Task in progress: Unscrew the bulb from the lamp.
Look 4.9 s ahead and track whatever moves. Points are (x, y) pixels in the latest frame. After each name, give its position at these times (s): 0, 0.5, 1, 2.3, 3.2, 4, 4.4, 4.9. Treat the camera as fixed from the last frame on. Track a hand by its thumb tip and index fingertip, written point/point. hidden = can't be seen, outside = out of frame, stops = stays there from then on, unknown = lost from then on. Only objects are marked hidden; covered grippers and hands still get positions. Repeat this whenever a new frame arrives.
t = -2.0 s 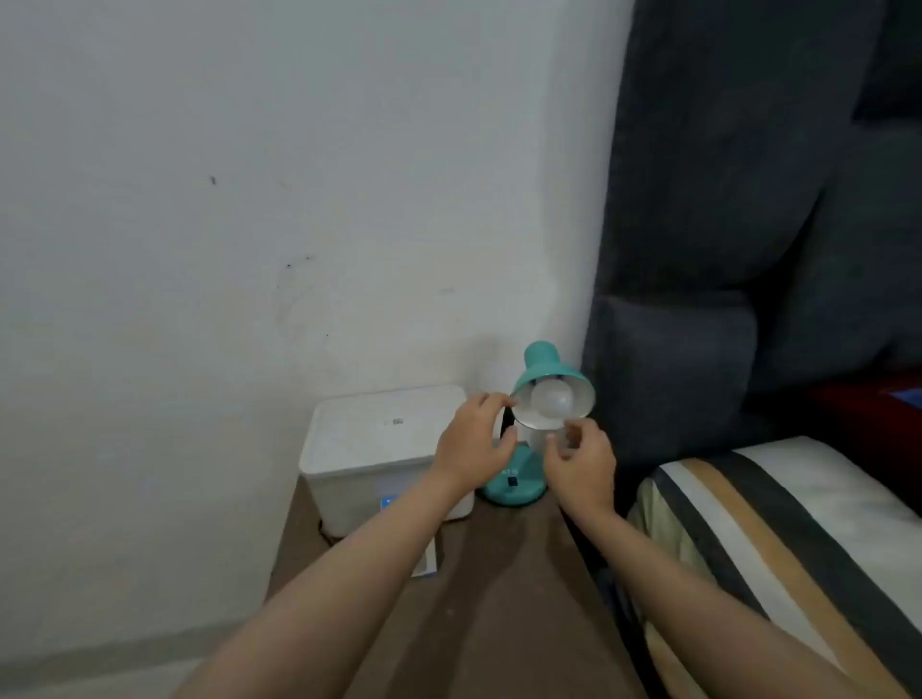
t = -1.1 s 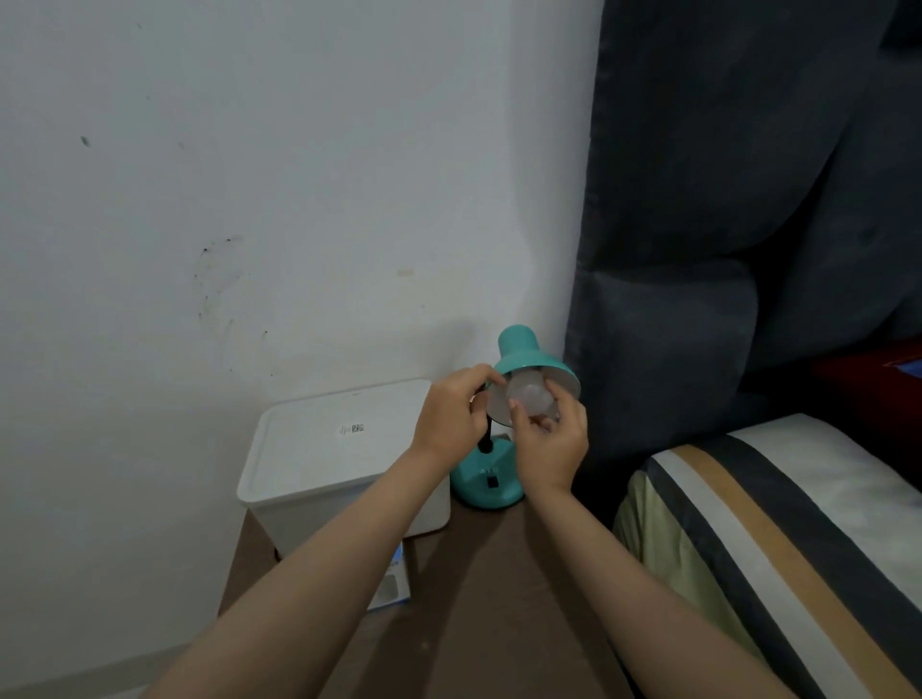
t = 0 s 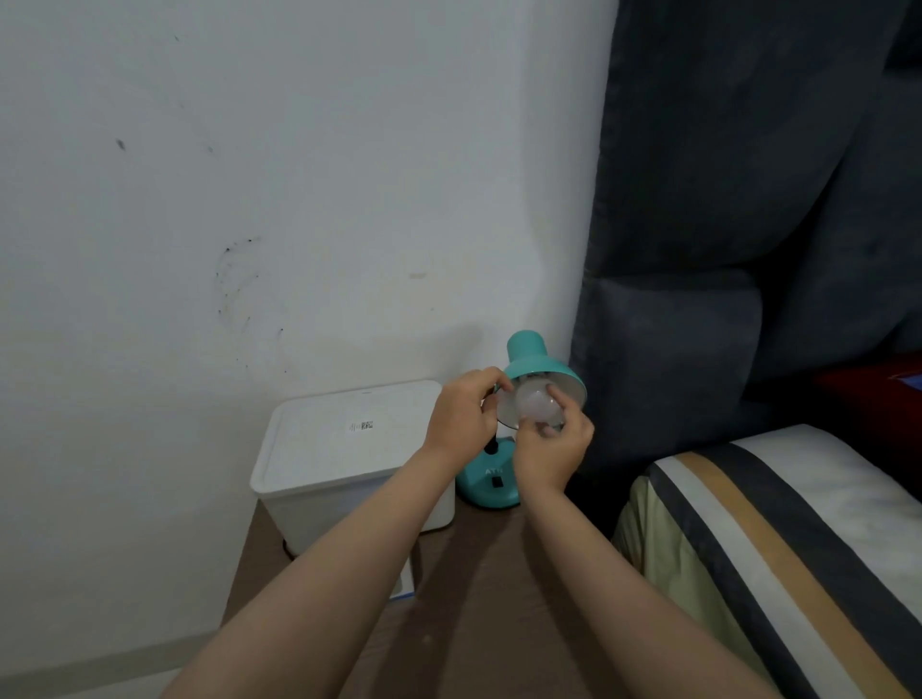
white light bulb: (537, 401) (540, 400) (541, 399) (543, 400) (546, 399) (543, 449) (475, 542) (472, 533)
blue and white bulb carton: (403, 579) (403, 579) (403, 579) (403, 579) (403, 579) (403, 579) (403, 579) (360, 557)
left hand: (489, 396)/(508, 390) (490, 397)/(508, 391) (493, 397)/(509, 390) (492, 398)/(510, 393) (491, 400)/(508, 394) (473, 449)/(476, 427) (381, 555)/(373, 530) (379, 544)/(362, 524)
right hand: (525, 416)/(545, 389) (527, 412)/(556, 395) (526, 405)/(558, 390) (525, 400)/(569, 390) (522, 409)/(563, 390) (532, 465)/(570, 449) (466, 552)/(496, 538) (465, 536)/(493, 530)

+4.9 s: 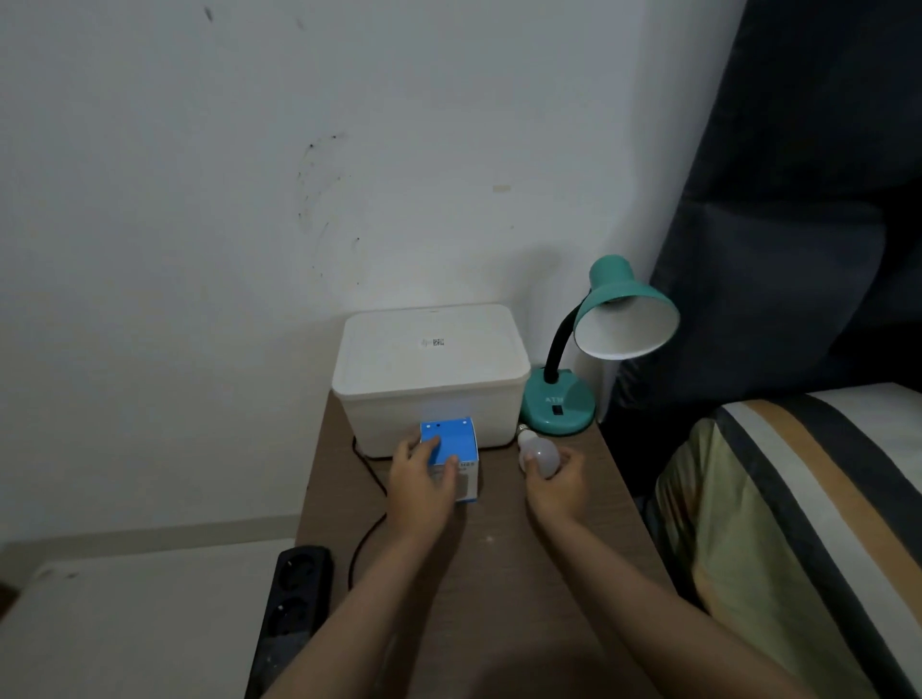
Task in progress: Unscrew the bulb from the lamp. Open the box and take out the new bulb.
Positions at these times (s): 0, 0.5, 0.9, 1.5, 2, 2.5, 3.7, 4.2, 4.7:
white light bulb: hidden hidden hidden hidden hidden (454, 457) (454, 455) (506, 432) (518, 511)
blue and white bulb carton: (452, 457) (450, 465) (452, 474) (455, 472) (454, 470) (455, 477) stops
left hand: (451, 452)/(434, 433) (450, 464)/(432, 441) (451, 469)/(433, 443) (452, 473)/(430, 438) (450, 464)/(428, 436) (445, 459)/(432, 408) (453, 488)/(432, 420) (453, 480)/(438, 436) (453, 481)/(431, 445)
right hand: (528, 455)/(555, 453) (472, 470)/(478, 446) (466, 472)/(473, 448) (469, 470)/(478, 447) (468, 468)/(477, 446) (467, 480)/(475, 411) (452, 469)/(461, 437) (516, 402)/(497, 394) (464, 464)/(470, 442)

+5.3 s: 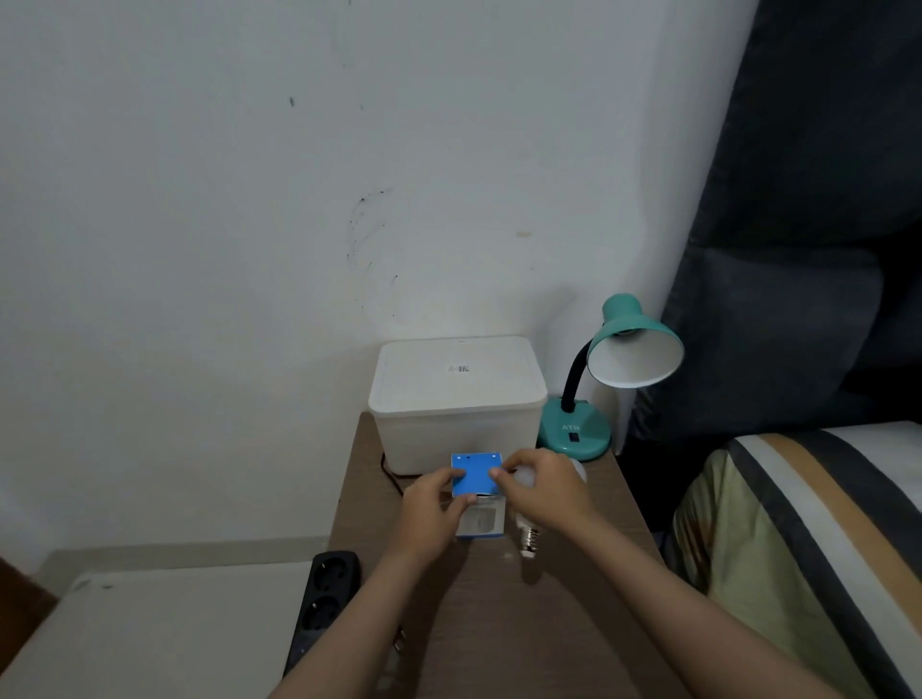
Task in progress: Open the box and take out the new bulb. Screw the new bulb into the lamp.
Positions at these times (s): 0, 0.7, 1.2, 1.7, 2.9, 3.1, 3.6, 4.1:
white light bulb: (527, 522) (675, 385) (638, 359) (629, 361) (638, 361) (631, 363) (635, 361) (642, 364)
blue and white bulb carton: (478, 491) (493, 510) stops
left hand: (474, 494)/(462, 469) (606, 367)/(611, 340) (588, 352)/(614, 336) (591, 351)/(613, 338) stops
right hand: (492, 467)/(500, 468) (657, 401)/(692, 370) (620, 375)/(652, 348) (612, 377)/(643, 348) (624, 364)/(655, 354) (614, 371)/(647, 363) (617, 373)/(651, 354) (627, 367)/(663, 355)

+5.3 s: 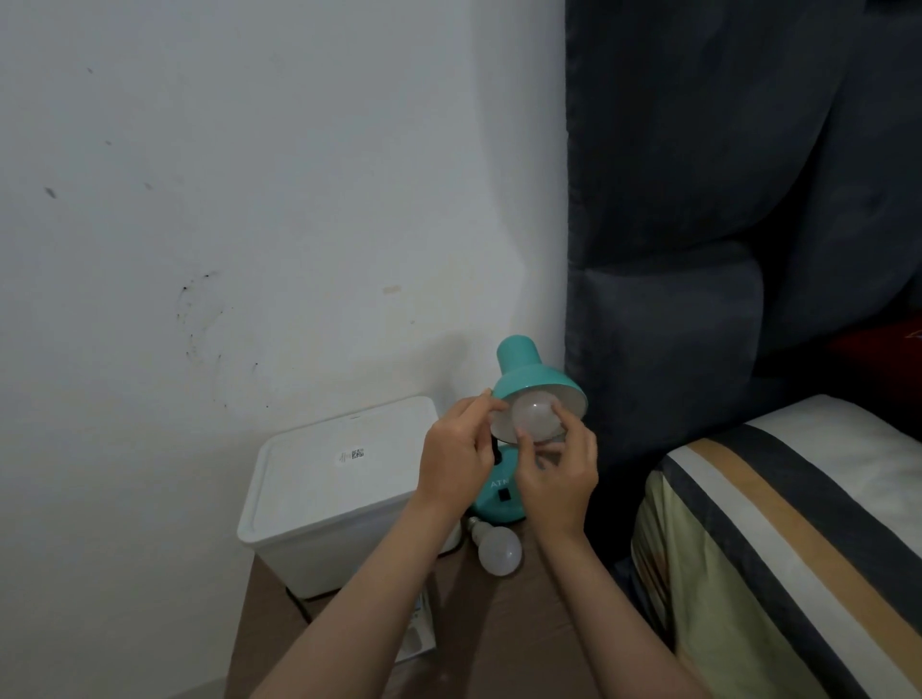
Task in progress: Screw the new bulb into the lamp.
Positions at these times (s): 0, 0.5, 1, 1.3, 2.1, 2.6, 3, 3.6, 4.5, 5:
right hand: (518, 430)/(548, 406) (521, 428)/(557, 407) (517, 420)/(555, 410) (512, 428)/(544, 403) (523, 419)/(562, 397) (521, 427)/(562, 398) (534, 417)/(559, 406) (519, 428)/(557, 398) (519, 426)/(557, 400) (518, 436)/(563, 406)

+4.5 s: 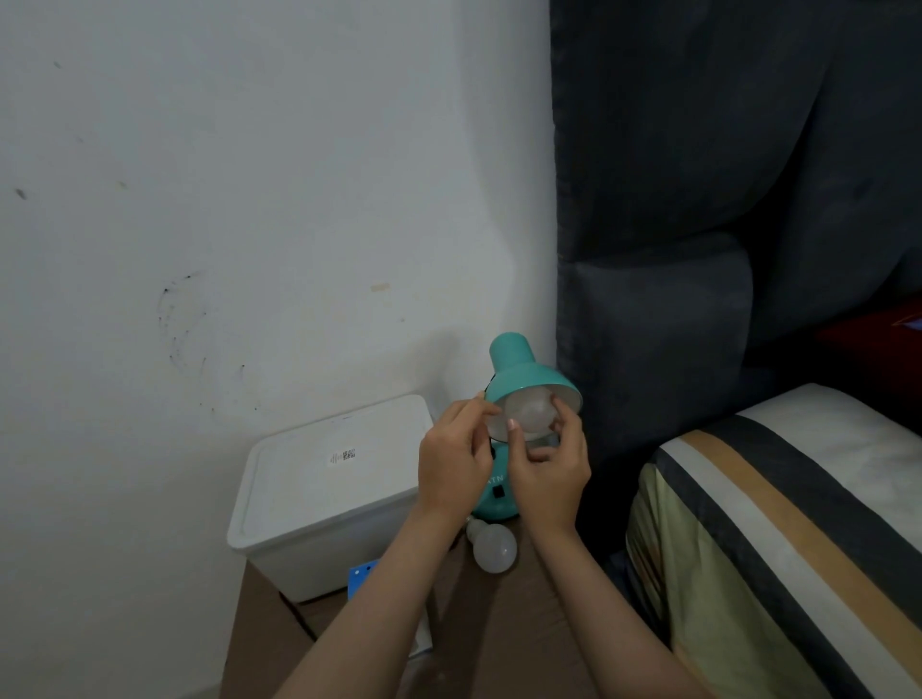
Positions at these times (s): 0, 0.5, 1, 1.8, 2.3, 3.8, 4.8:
left hand: (482, 421)/(495, 409) (483, 421)/(495, 409) (481, 421)/(494, 409) (481, 420)/(493, 408) (482, 419)/(495, 409) (482, 419)/(493, 409) (333, 512)/(255, 498)
right hand: (512, 423)/(549, 396) (511, 433)/(556, 401) (511, 425)/(551, 403) (517, 434)/(546, 400) (517, 430)/(544, 401) (513, 431)/(549, 399) (378, 501)/(420, 426)

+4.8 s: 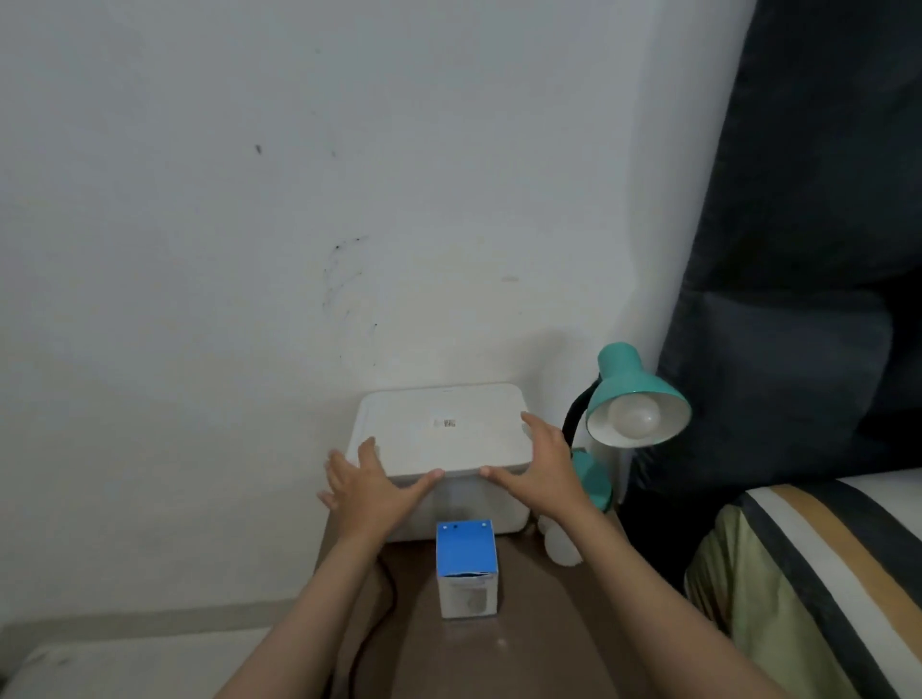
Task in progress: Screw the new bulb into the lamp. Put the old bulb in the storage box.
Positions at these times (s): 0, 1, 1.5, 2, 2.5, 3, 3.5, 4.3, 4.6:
white light bulb: (559, 543) (559, 543) (559, 543) (554, 533) (507, 407) (458, 416) (462, 420) (462, 420) hidden
white storage box lid: (442, 428) (538, 687) outside outside outside outside outside (522, 620) (460, 439)
left hand: (439, 467)/(369, 440) outside outside (409, 475)/(341, 451) (419, 465)/(352, 440) (417, 463)/(349, 443) (414, 534)/(351, 511) outside/(398, 666) (407, 491)/(369, 462)
right hand: (479, 468)/(522, 412) outside/(663, 692) outside (541, 553)/(556, 521) (498, 429)/(518, 392) (461, 425)/(464, 388) (541, 608)/(542, 554) outside/(623, 627) (496, 473)/(523, 465)

